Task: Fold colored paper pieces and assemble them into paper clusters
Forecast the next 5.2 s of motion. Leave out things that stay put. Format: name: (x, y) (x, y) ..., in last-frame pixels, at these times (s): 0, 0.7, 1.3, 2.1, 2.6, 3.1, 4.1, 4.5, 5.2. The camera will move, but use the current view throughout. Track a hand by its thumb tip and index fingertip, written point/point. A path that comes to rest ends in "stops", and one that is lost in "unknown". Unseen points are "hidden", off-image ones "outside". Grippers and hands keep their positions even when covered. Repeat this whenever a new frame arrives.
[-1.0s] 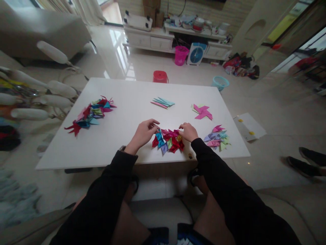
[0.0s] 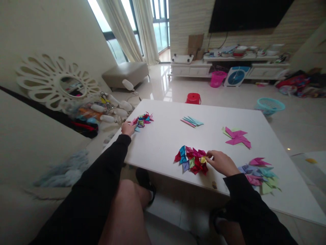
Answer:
red paper airplane: (130, 123) (132, 121) (192, 150) (194, 137) (193, 137) (193, 139) (198, 136) (205, 141) (195, 140)
left hand: (136, 125)/(132, 123) (130, 118)/(130, 119) (186, 142)/(185, 144) (196, 144)/(194, 146) (195, 143)/(194, 142) (194, 146)/(193, 141) (197, 148)/(196, 146) (195, 150)/(193, 146) (179, 147)/(180, 144)
right hand: (206, 157)/(207, 158) (206, 156)/(206, 158) (202, 148)/(199, 148) (195, 145)/(196, 144) (195, 146)/(195, 144) (199, 143)/(199, 145) (199, 143)/(201, 144) (204, 141)/(205, 141) (198, 139)/(202, 139)

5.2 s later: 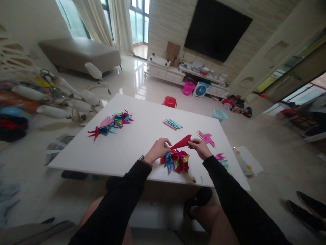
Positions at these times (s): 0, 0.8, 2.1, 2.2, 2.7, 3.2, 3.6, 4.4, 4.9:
red paper airplane: (182, 143) (176, 123) stops
pink paper airplane: (106, 121) (106, 121) (125, 117) (140, 119) (179, 146) (183, 145) (185, 146) (185, 149) (185, 150)
left hand: (170, 151)/(171, 147) (159, 141)/(162, 138) (140, 127)/(142, 125) (144, 128)/(145, 127) (176, 140)/(172, 140) (185, 141)/(184, 142) (187, 147)/(187, 148) (186, 143)/(183, 145) (185, 144)/(182, 143)
right hand: (187, 142)/(188, 142) (178, 117)/(179, 118) (128, 121)/(128, 120) (143, 125)/(145, 122) (185, 149)/(186, 146) (191, 149)/(192, 148) (187, 149)/(188, 145) (193, 146)/(192, 149) (194, 146)/(193, 149)

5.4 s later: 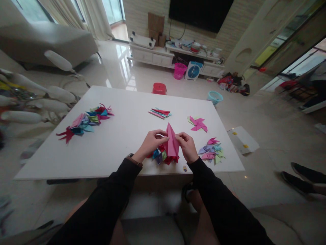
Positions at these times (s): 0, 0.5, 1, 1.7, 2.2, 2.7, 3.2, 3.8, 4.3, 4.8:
pink paper airplane: (172, 142) (169, 143) (169, 141) (167, 132) (175, 116) (163, 108) (160, 111) stops
pink paper airplane: (77, 121) (77, 121) (77, 121) (77, 121) (77, 121) (77, 121) (77, 121) (77, 121) (82, 121) (110, 109)
left hand: (170, 138)/(169, 136) (169, 139)/(170, 137) (169, 138)/(164, 134) (159, 128)/(158, 127) (155, 137)/(156, 131) (145, 131)/(148, 128) (137, 129)/(140, 126) (101, 119)/(102, 115) (92, 118)/(93, 114) (104, 118)/(104, 115)
right hand: (175, 136)/(176, 139) (173, 137)/(175, 137) (169, 142)/(172, 138) (172, 137)/(173, 135) (176, 119)/(180, 118) (165, 103)/(167, 103) (161, 110)/(161, 109) (71, 129)/(72, 127) (78, 125)/(84, 126) (104, 107)/(110, 112)

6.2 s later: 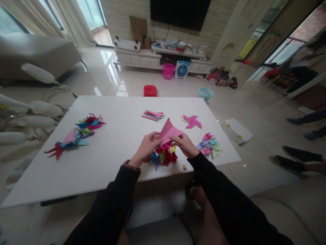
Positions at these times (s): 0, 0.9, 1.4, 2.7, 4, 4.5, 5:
pink paper airplane: (169, 132) (171, 133) (173, 129) (171, 128) (163, 126) (161, 106) (150, 113)
left hand: (166, 140)/(165, 136) (166, 139)/(165, 139) (168, 142)/(166, 140) (167, 140)/(165, 137) (139, 144)/(141, 139) (131, 144)/(137, 138) (121, 141)/(127, 134)
right hand: (169, 136)/(170, 135) (170, 135)/(176, 132) (169, 135)/(176, 133) (168, 136)/(172, 137) (163, 126)/(167, 126) (159, 101)/(161, 103) (142, 110)/(141, 108)

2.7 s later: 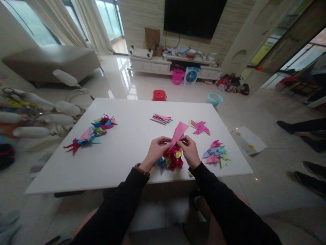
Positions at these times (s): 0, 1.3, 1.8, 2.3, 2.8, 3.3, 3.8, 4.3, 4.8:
pink paper airplane: (179, 133) (172, 130) (170, 111) (159, 117) (163, 117) stops
pink paper airplane: (86, 134) (86, 134) (86, 134) (86, 134) (86, 134) (88, 133) (97, 126) (119, 124) (168, 146)
left hand: (175, 144)/(172, 142) (148, 146)/(150, 142) (140, 146)/(146, 140) (131, 142)/(137, 136) (111, 133)/(113, 130) (101, 132)/(103, 130) (105, 132)/(107, 129) (111, 132)/(113, 129) (158, 153)/(159, 145)
right hand: (176, 140)/(179, 142) (171, 130)/(175, 131) (168, 106)/(169, 107) (151, 113)/(151, 112) (82, 144)/(83, 141) (84, 136)/(87, 138) (89, 125)/(97, 126) (119, 122)/(125, 119) (175, 142)/(175, 142)

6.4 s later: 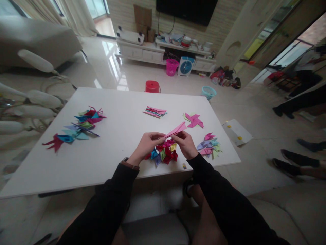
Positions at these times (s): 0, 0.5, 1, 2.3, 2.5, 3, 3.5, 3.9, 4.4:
pink paper airplane: (176, 130) (173, 130) (176, 129) (172, 128) (172, 126) (178, 128) (178, 129) (180, 129) (182, 128)
right hand: (171, 136)/(173, 135) (173, 135)/(175, 136) (173, 136)/(175, 136) (173, 135)/(174, 137) (173, 135)/(174, 137) (173, 136)/(173, 137) (176, 136)/(176, 136) (180, 130)/(182, 133) (182, 130)/(183, 132)

